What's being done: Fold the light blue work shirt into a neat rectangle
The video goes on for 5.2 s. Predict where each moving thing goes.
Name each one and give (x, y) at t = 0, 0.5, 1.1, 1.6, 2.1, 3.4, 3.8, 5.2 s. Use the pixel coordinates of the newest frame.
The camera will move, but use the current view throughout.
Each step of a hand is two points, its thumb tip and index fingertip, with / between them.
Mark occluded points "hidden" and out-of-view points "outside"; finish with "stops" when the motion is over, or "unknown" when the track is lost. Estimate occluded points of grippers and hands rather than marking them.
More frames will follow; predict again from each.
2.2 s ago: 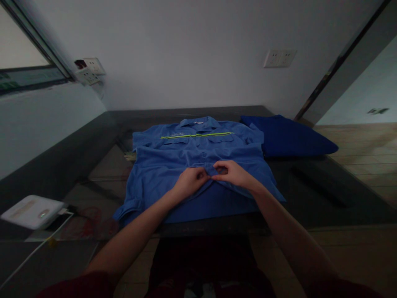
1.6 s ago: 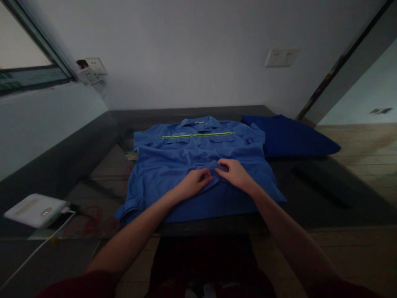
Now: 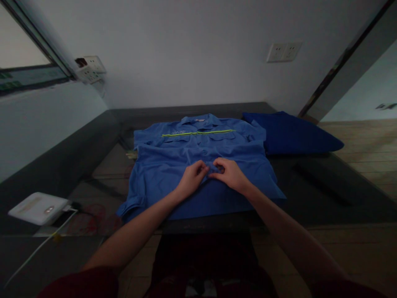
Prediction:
left hand: (209, 168)/(206, 173) (207, 168)/(209, 161) (206, 169)/(209, 167) (208, 164)/(206, 166) (209, 171)/(205, 177) (207, 167)/(207, 173) (207, 169)/(209, 176) (128, 210)/(134, 197)
right hand: (209, 174)/(215, 173) (211, 171)/(212, 168) (212, 169)/(211, 167) (211, 170)/(208, 169) (210, 172)/(210, 173) (211, 171)/(207, 172) (211, 174)/(207, 173) (279, 198)/(275, 184)

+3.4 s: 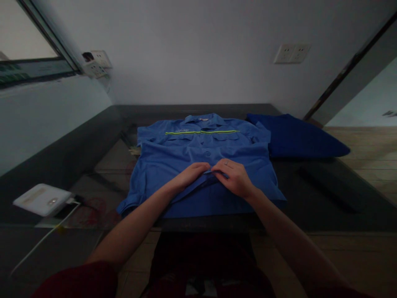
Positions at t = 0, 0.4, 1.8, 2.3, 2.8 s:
light blue work shirt: (206, 161) (206, 160) (207, 160) (206, 141) (204, 163)
left hand: (211, 166)/(210, 173) (211, 168)/(212, 175) (130, 206)/(136, 194) (79, 153)/(75, 130) (121, 209)/(123, 190)
right hand: (214, 171)/(211, 172) (214, 173)/(210, 173) (282, 202)/(278, 187) unknown

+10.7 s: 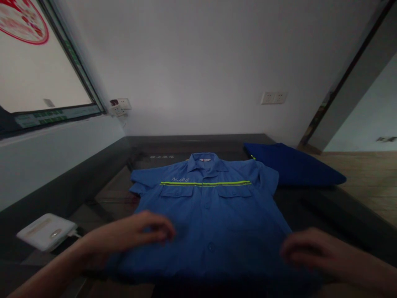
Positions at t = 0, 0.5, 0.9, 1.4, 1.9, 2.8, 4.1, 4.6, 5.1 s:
left hand: (165, 241)/(172, 245) (201, 175)/(207, 170) (197, 175)/(202, 176) (200, 180)/(204, 177) (200, 182)/(204, 179) (133, 175)/(131, 176) (143, 174)/(145, 176) (136, 183)/(135, 175) (130, 183)/(130, 173)
right hand: (288, 259)/(282, 255) (214, 169)/(208, 168) (215, 170)/(210, 170) (210, 174)/(205, 173) (205, 176)/(206, 173) (180, 174)/(178, 170) (162, 178)/(162, 174) (159, 179)/(162, 175) (157, 179)/(159, 174)

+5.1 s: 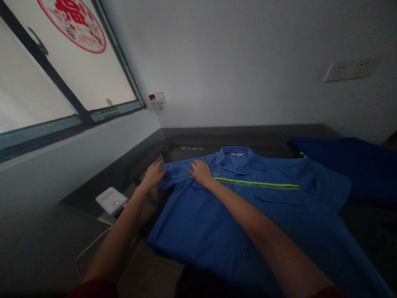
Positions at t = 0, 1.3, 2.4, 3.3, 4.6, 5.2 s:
left hand: (165, 170)/(165, 162) (176, 166)/(178, 161) (241, 166)/(243, 160) (253, 171)/(252, 164) (316, 170)/(308, 172) (310, 165)/(315, 163)
right hand: (188, 170)/(190, 165) (169, 201)/(168, 190) (322, 175)/(331, 172) (365, 174)/(369, 179) (342, 200)/(356, 206) (377, 206)/(382, 191)

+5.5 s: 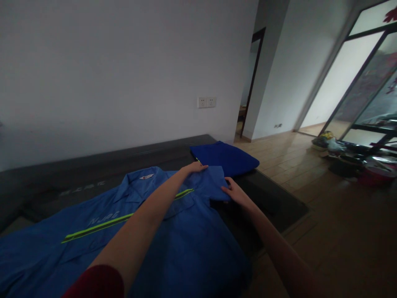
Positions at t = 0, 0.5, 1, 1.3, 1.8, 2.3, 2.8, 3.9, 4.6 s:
light blue work shirt: (149, 248) (144, 254) (142, 253) (147, 251) (149, 244) (149, 247) (148, 248) (149, 250) (149, 251)
left hand: (208, 166)/(203, 173) (202, 159)/(202, 156) (121, 174)/(124, 172) (127, 176)/(126, 176) (131, 176)/(132, 174) (130, 175)/(131, 174) (131, 174)/(131, 177) (125, 181)/(129, 181) (131, 180)/(131, 179)
right hand: (220, 187)/(221, 180) (224, 193)/(223, 177) (179, 173)/(179, 174) (156, 170)/(156, 166) (161, 169)/(158, 164) (162, 168)/(162, 168) (159, 168)/(160, 168) (163, 164)/(161, 164) (159, 169)/(161, 168)

